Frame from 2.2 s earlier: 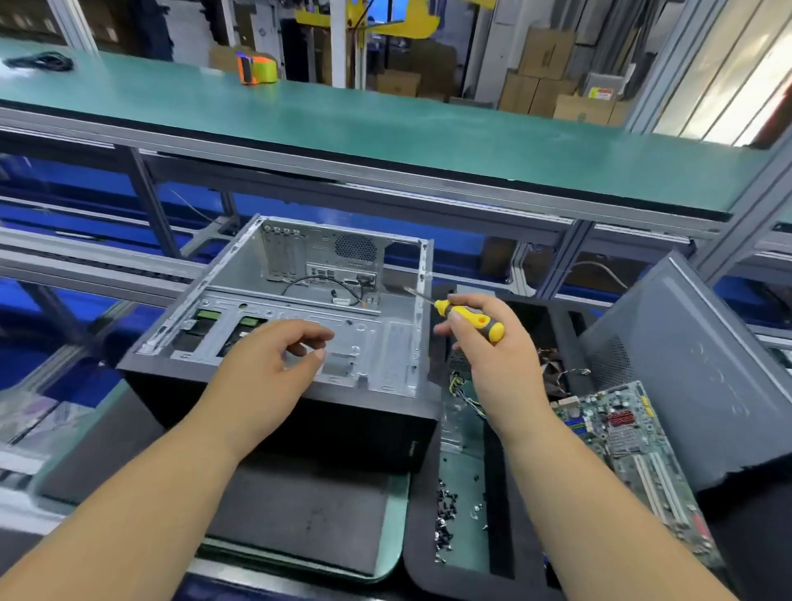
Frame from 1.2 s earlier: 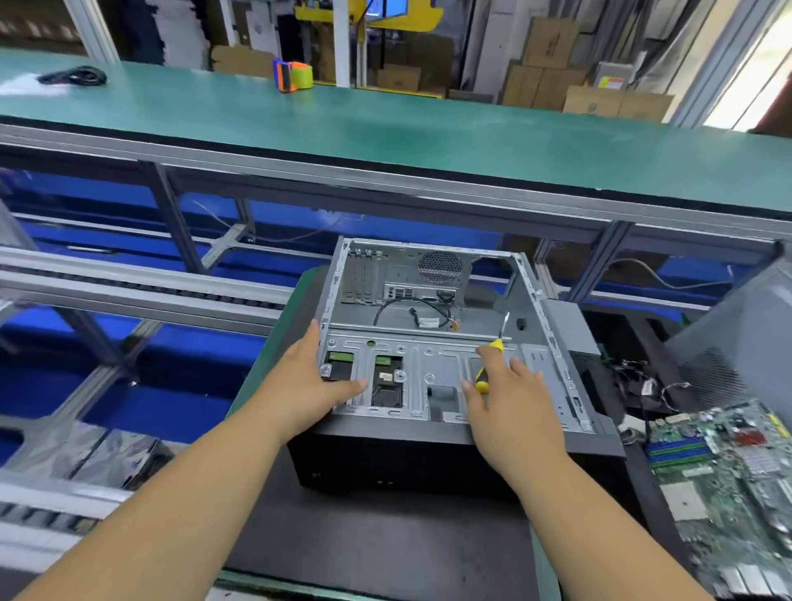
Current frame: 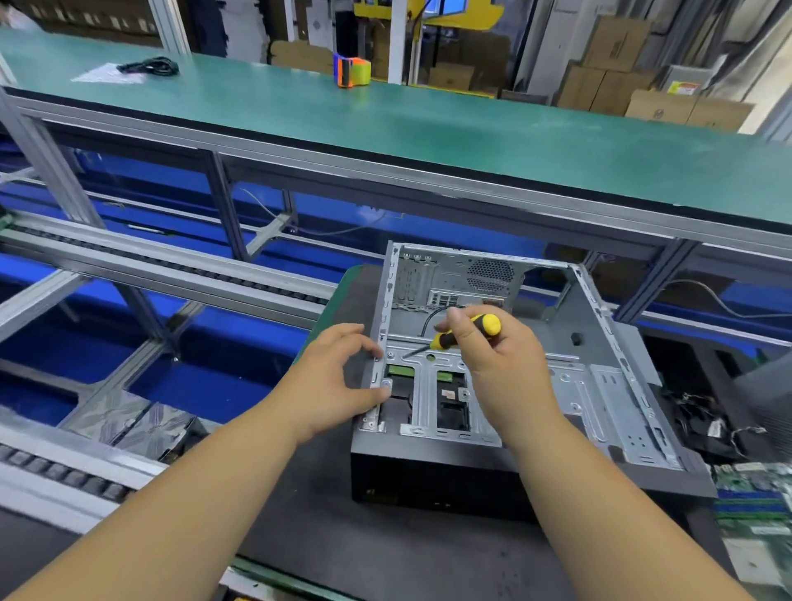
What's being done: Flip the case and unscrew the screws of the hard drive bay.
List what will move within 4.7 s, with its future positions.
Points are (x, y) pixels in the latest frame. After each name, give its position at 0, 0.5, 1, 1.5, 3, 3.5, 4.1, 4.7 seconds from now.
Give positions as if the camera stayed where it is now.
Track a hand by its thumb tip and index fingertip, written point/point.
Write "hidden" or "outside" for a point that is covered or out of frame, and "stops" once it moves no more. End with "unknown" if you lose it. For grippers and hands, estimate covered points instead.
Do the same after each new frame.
yellow and black screwdriver: (455, 336) (428, 350) (408, 337) (401, 330) (393, 325) (400, 319) (396, 330) (400, 321)
left hand: (390, 393)/(385, 355) (389, 400)/(386, 359) (393, 397)/(398, 365) (399, 348)/(410, 355) (401, 356)/(399, 380) (393, 357)/(407, 381) (398, 357)/(400, 380) (401, 355)/(405, 375)
right hand: (455, 310)/(441, 327) (427, 318)/(416, 344) (397, 304)/(402, 336) (376, 272)/(374, 259) (381, 261)/(370, 288) (402, 258)/(404, 292) (382, 285)/(393, 294) (397, 271)/(392, 282)

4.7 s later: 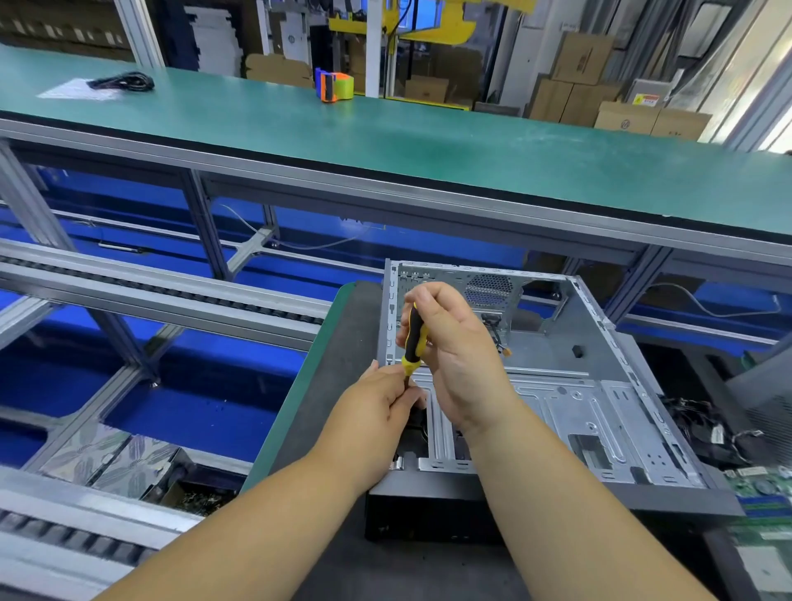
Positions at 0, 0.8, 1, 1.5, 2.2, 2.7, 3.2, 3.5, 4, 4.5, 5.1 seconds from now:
left hand: (414, 383)/(419, 404) (413, 385)/(409, 402) (414, 383)/(409, 404) (413, 385)/(415, 411) (414, 383)/(412, 413) (411, 386)/(403, 411) (410, 386)/(404, 409) (410, 388)/(402, 409) (412, 387)/(412, 415) (411, 384)/(405, 405) (418, 391)/(428, 398)
right hand: (412, 297)/(406, 309) (411, 304)/(407, 330) (407, 306)/(405, 328) (420, 297)/(412, 318) (431, 290)/(404, 303) (414, 297)/(416, 318) (428, 289)/(392, 325) (422, 297)/(411, 316) (423, 297)/(398, 323) (416, 275)/(394, 318) (425, 287)/(397, 312)

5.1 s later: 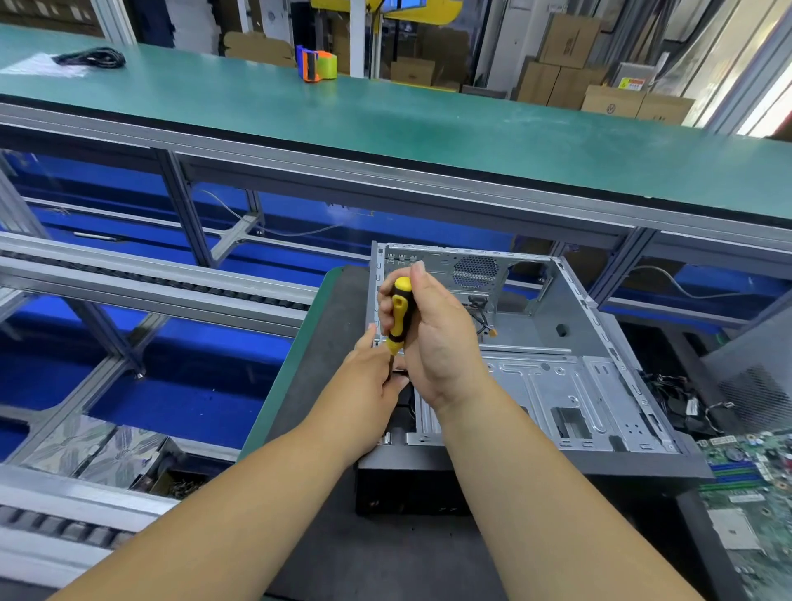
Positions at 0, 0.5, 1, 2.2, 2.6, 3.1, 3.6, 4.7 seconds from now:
left hand: (405, 370)/(415, 376) (404, 375)/(419, 368) (407, 374)/(422, 374) (406, 372)/(419, 367) (399, 371)/(412, 373) (404, 373)/(419, 369) (415, 386)/(419, 373) (413, 387)/(420, 369)
right hand: (411, 265)/(382, 291) (402, 271)/(394, 294) (402, 272)/(387, 285) (412, 272)/(392, 280) (409, 264)/(379, 292) (420, 273)/(393, 292) (432, 257)/(403, 287) (413, 271)/(404, 297)

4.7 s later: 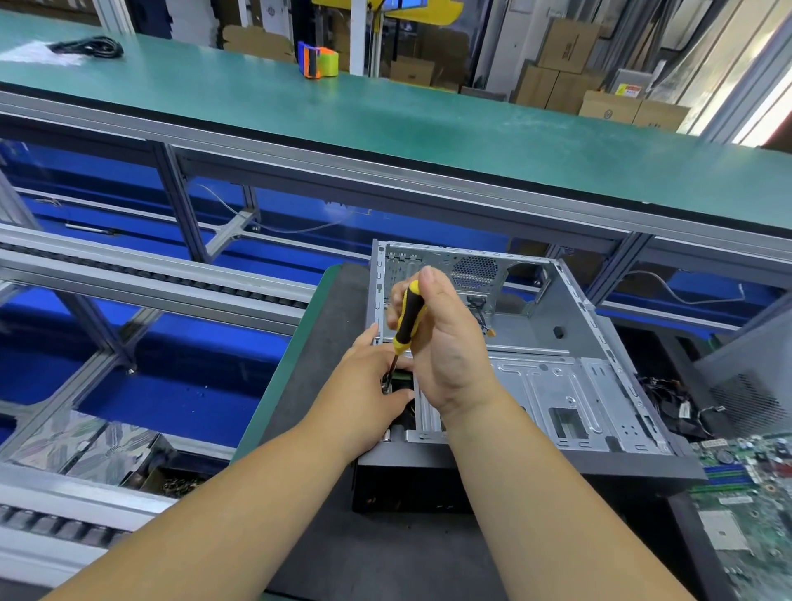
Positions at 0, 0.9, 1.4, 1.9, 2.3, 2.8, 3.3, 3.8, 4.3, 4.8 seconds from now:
yellow and black screwdriver: (405, 328) (401, 330) (411, 326) (405, 327) (410, 327) (409, 328) (420, 319) (473, 310) (543, 322) (644, 326)
left hand: (413, 388)/(420, 369) (413, 384)/(415, 375) (412, 386)/(421, 371) (419, 401)/(404, 350) (399, 399)/(388, 365) (400, 397)/(388, 364) (399, 389)/(391, 368) (393, 375)/(391, 362) (401, 364)/(395, 345) (499, 353)/(490, 339)
right hand: (418, 271)/(408, 297) (403, 276)/(404, 296) (429, 264)/(402, 300) (414, 275)/(396, 295) (428, 268)/(393, 291) (406, 295)/(404, 296) (436, 284)/(416, 270) (499, 272)/(485, 258) (579, 283)/(565, 268) (622, 288)/(626, 304)

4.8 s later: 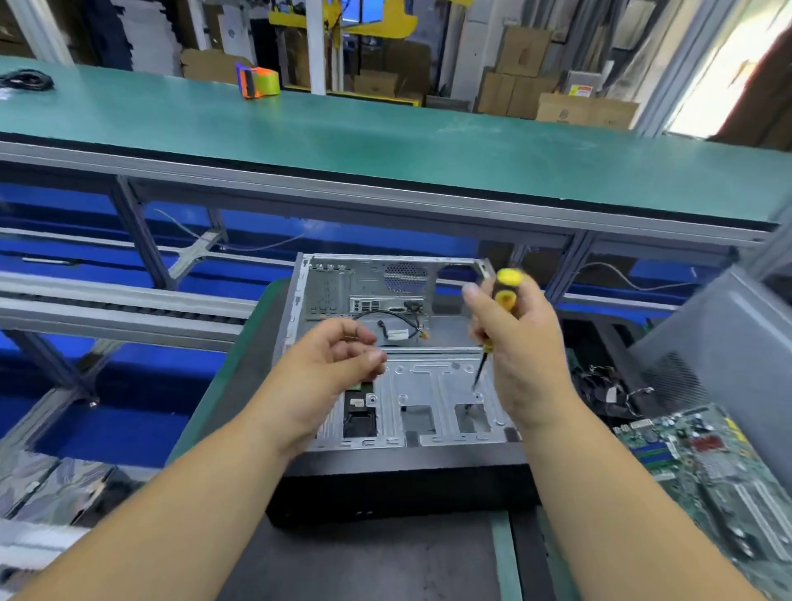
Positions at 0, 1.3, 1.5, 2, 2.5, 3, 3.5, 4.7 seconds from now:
yellow and black screwdriver: (495, 320) (705, 433) (665, 459) (665, 374) (451, 315) (322, 314) (314, 319) (296, 316)
left hand: (381, 356)/(373, 343) (659, 429)/(675, 434) (634, 420)/(638, 408) (505, 391)/(517, 385) (316, 362)/(313, 337) (287, 387)/(289, 345) (292, 381)/(294, 350) (307, 341)/(311, 332)
right hand: (471, 285)/(481, 299) (665, 450)/(674, 414) (636, 473)/(637, 440) (649, 359)/(628, 356) (432, 317)/(442, 314) (311, 309)/(325, 315) (305, 312)/(315, 317) (286, 262)/(271, 276)

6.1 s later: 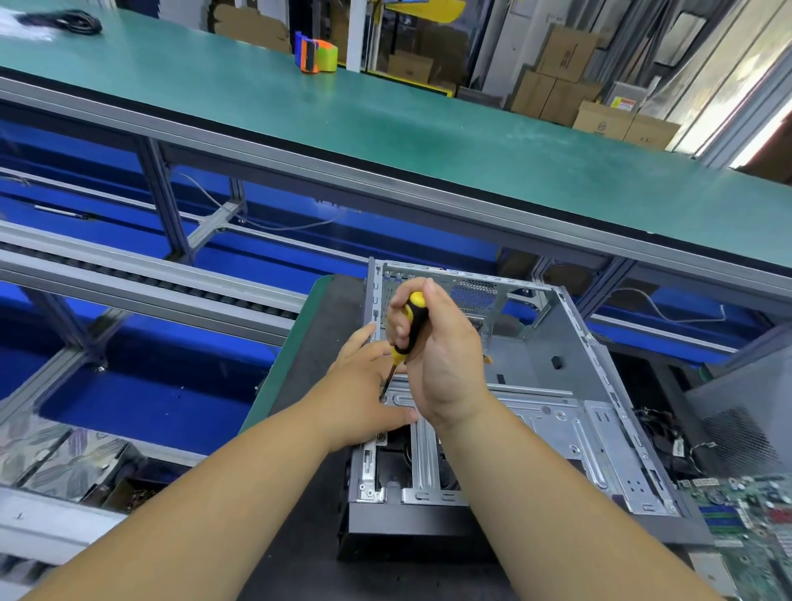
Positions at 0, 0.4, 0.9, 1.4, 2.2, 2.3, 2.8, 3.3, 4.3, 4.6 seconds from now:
yellow and black screwdriver: (406, 337) (409, 341) (417, 337) (409, 343) (399, 350) (399, 350) (397, 355) (403, 339) stops
left hand: (421, 413)/(418, 361) (399, 398)/(396, 354) (402, 362)/(412, 339) (406, 366)/(413, 356) (409, 425)/(402, 351) (410, 427)/(397, 351) (410, 429)/(400, 355) (407, 428)/(395, 356) stops
right hand: (419, 285)/(395, 305) (419, 287)/(421, 306) (432, 279)/(423, 299) (412, 271)/(403, 312) (381, 283)/(393, 317) (378, 291)/(385, 314) (406, 271)/(396, 316) (405, 277)/(392, 310) (415, 281)/(409, 308) (416, 294)/(401, 306)

